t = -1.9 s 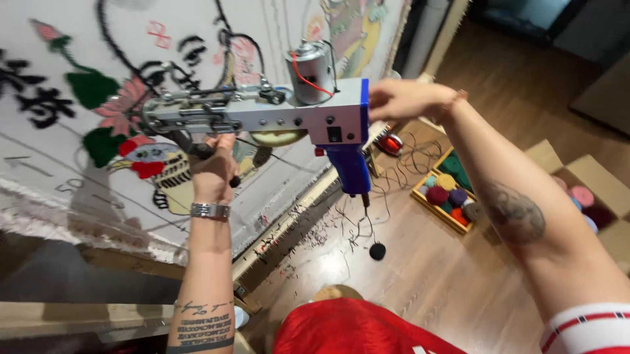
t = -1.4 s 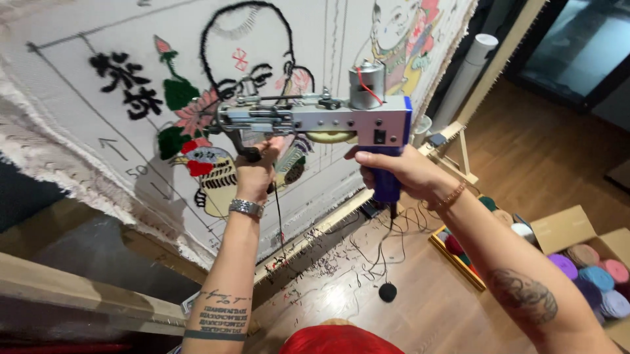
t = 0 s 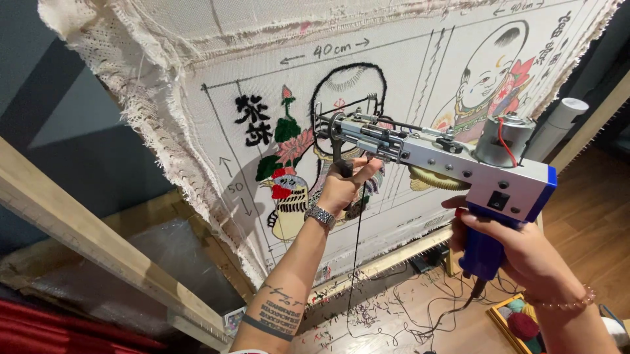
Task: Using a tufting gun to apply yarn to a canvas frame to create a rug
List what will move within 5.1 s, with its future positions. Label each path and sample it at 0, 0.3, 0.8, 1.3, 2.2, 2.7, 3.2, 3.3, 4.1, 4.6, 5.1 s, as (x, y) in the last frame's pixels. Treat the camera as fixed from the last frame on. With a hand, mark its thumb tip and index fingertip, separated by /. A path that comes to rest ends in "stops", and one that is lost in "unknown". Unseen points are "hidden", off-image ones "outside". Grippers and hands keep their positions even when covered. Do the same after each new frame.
silver and blue tufting gun: (448, 165) (457, 159) (452, 149) (443, 144) (401, 129) (404, 118) (428, 129) (440, 138) (461, 153) (443, 144) (403, 126)
left hand: (376, 164)/(375, 162) (383, 153)/(382, 150) (371, 143)/(366, 145) (365, 138)/(361, 143) (325, 119)/(296, 120) (324, 113)/(299, 116) (353, 127)/(357, 123) (371, 131)/(372, 120) (391, 156)/(395, 159) (379, 153)/(381, 150) (363, 130)/(363, 133)
right hand: (465, 219)/(448, 206) (468, 216)/(452, 208) (447, 213)/(432, 202) (437, 208)/(421, 197) (379, 181)/(369, 170) (381, 172)/(376, 165) (414, 189)/(405, 184) (427, 199)/(413, 183) (457, 219)/(437, 201) (436, 208)/(420, 192) (392, 182)/(383, 172)

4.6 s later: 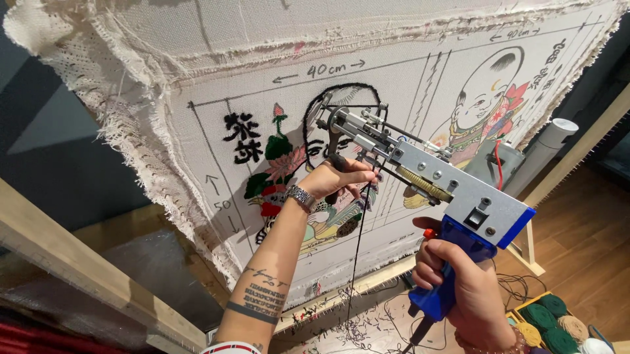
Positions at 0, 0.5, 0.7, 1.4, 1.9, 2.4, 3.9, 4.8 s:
silver and blue tufting gun: (437, 174) (397, 152) (387, 145) (406, 158) (462, 187) (441, 184) (415, 165) (396, 142)
left hand: (371, 178)/(373, 174) (356, 153)/(356, 155) (351, 147)/(351, 150) (355, 157)/(340, 151) (393, 174)/(397, 178) (385, 179)/(386, 187) (370, 167)/(375, 171) (354, 142)/(359, 144)
right hand: (429, 243)/(412, 225) (383, 214)/(374, 202) (370, 207)/(364, 194) (389, 220)/(380, 205) (451, 259)/(432, 238) (435, 258)/(418, 236) (406, 234)/(396, 220) (381, 201)/(374, 193)

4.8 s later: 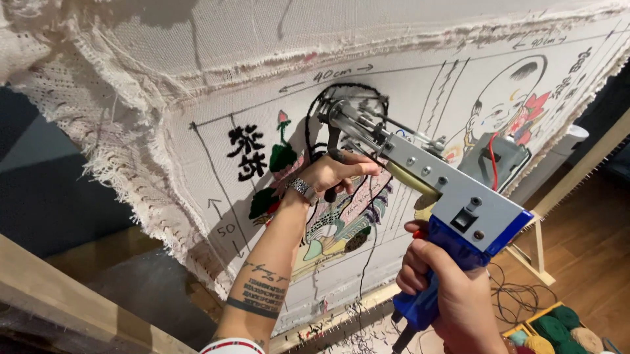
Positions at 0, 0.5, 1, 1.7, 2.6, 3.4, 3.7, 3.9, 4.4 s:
silver and blue tufting gun: (427, 169) (474, 194) (521, 219) (506, 227) (482, 212) (419, 185) (416, 180) (418, 178) (475, 205)
left hand: (376, 167)/(380, 167) (409, 191)/(412, 181) (433, 201)/(438, 198) (429, 212)/(402, 207) (411, 211)/(413, 204) (380, 179)/(378, 182) (377, 173)/(374, 174) (379, 170)/(379, 166) (413, 189)/(415, 194)
right hand: (414, 241)/(404, 230) (479, 279)/(457, 252) (531, 319)/(501, 285) (524, 328)/(497, 288) (499, 306)/(475, 271) (418, 262)/(406, 247) (413, 255)/(405, 245) (416, 250)/(407, 239) (481, 286)/(464, 255)

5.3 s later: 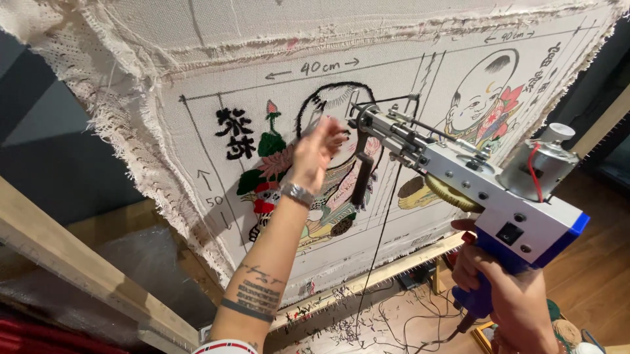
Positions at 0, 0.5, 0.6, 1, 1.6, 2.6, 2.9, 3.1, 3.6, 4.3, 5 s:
silver and blue tufting gun: (471, 181) (469, 181) (468, 181) (466, 180) (466, 180) (438, 177) (436, 174) (435, 169) (415, 155) (386, 141) (450, 173)
left hand: (324, 120)/(338, 124) (320, 111)/(324, 111) (325, 116)/(327, 116) (331, 136)/(329, 136) (317, 107)/(315, 103) (373, 175)/(376, 170) (369, 175)/(362, 176) (367, 173)/(361, 175) (359, 167)/(361, 163) (352, 147)/(352, 143) (388, 171)/(392, 170)
right hand: (466, 247)/(453, 225) (472, 250)/(455, 225) (472, 246)/(454, 224) (469, 244)/(451, 221) (472, 249)/(457, 236) (434, 243)/(420, 222) (432, 240)/(416, 220) (431, 237)/(415, 217) (409, 225)/(396, 206) (377, 204)/(372, 192) (445, 244)/(429, 220)

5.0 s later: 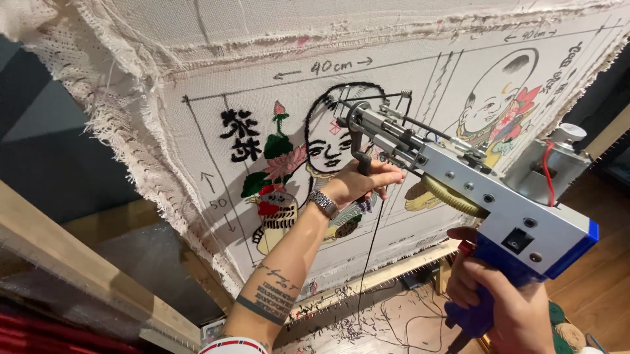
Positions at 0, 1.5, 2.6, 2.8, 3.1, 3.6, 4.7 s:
silver and blue tufting gun: (470, 184) (518, 192) (501, 200) (500, 199) (494, 199) (469, 195) (454, 181)
left hand: (400, 178)/(404, 176) (331, 106)/(327, 104) (330, 108)/(327, 103) (321, 113)/(321, 113) (342, 152)/(345, 155) (405, 183)/(402, 187) (388, 185)/(386, 187)
right hand: (465, 262)/(447, 234) (515, 268)/(489, 240) (505, 278)/(483, 250) (506, 279)/(481, 246) (499, 279)/(478, 248) (478, 268)/(461, 245) (464, 253)/(447, 230)

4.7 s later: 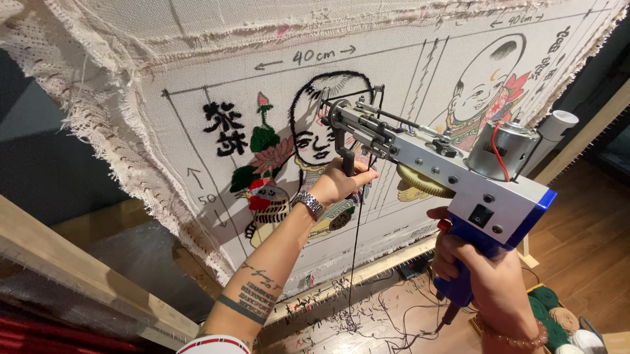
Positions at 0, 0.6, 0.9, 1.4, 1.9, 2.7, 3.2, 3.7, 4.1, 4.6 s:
silver and blue tufting gun: (438, 167) (390, 152) (395, 153) (447, 176) (446, 172) (408, 158) (386, 152) (386, 142) (416, 154) (461, 178)
left hand: (375, 174)/(373, 176) (360, 147)/(356, 151) (362, 145)/(354, 147) (386, 166)/(380, 168) (388, 165)/(383, 164) (368, 149)/(365, 148) (355, 145)/(351, 143) (357, 137)/(352, 132) (371, 146)/(369, 147) (398, 169)/(396, 167)
right hand: (446, 237)/(430, 215) (393, 208)/(388, 197) (395, 207)/(390, 192) (449, 238)/(436, 220) (449, 236)/(435, 218) (417, 214)/(413, 200) (395, 205)/(390, 195) (393, 190)/(388, 185) (418, 209)/(413, 190) (464, 245)/(471, 253)

